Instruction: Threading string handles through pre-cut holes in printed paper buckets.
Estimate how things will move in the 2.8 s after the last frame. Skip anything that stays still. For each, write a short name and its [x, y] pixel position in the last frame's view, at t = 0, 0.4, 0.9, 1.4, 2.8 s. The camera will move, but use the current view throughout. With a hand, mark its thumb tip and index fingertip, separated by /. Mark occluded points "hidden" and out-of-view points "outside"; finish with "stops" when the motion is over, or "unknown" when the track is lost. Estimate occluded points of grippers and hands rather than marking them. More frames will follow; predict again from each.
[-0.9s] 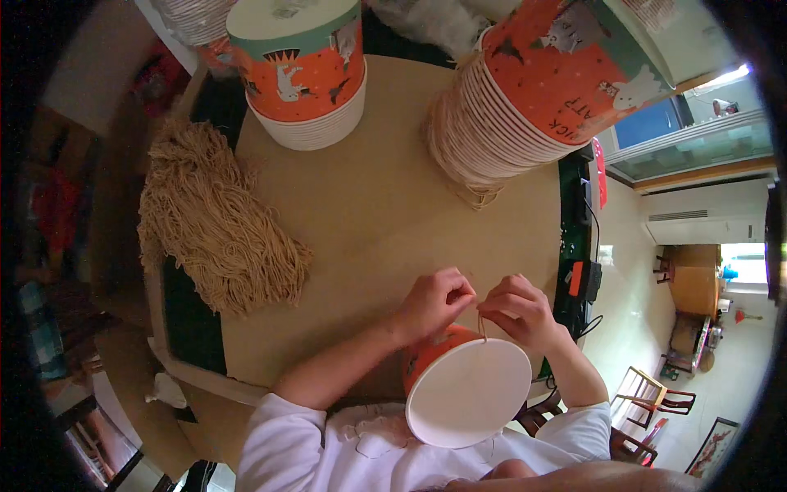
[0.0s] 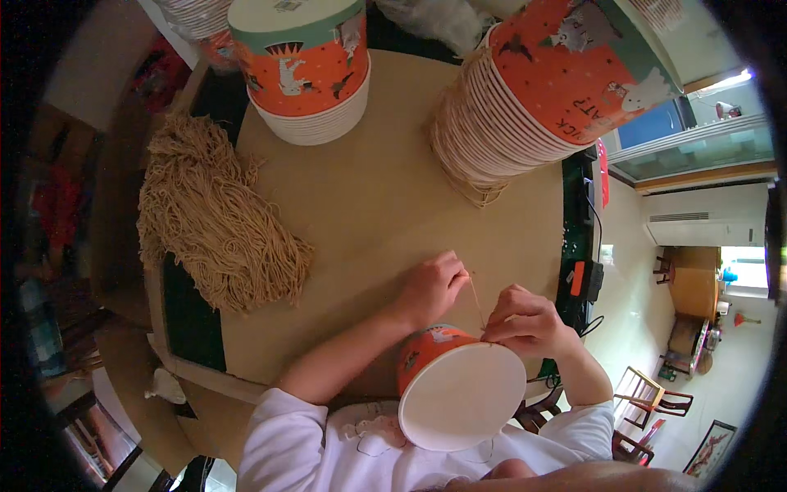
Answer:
orange printed paper bucket: [460, 390] [460, 387] [458, 384] [458, 387] [450, 417]
tan string handle: [477, 303] [479, 303] [480, 303] [480, 305] [511, 450]
left hand: [468, 280]/[462, 279] [468, 279]/[463, 277] [467, 284]/[461, 281] [469, 285]/[462, 283] outside
right hand: [491, 344]/[489, 337] [491, 337]/[488, 332] [497, 335]/[497, 328] [494, 342]/[493, 335] [519, 449]/[501, 444]

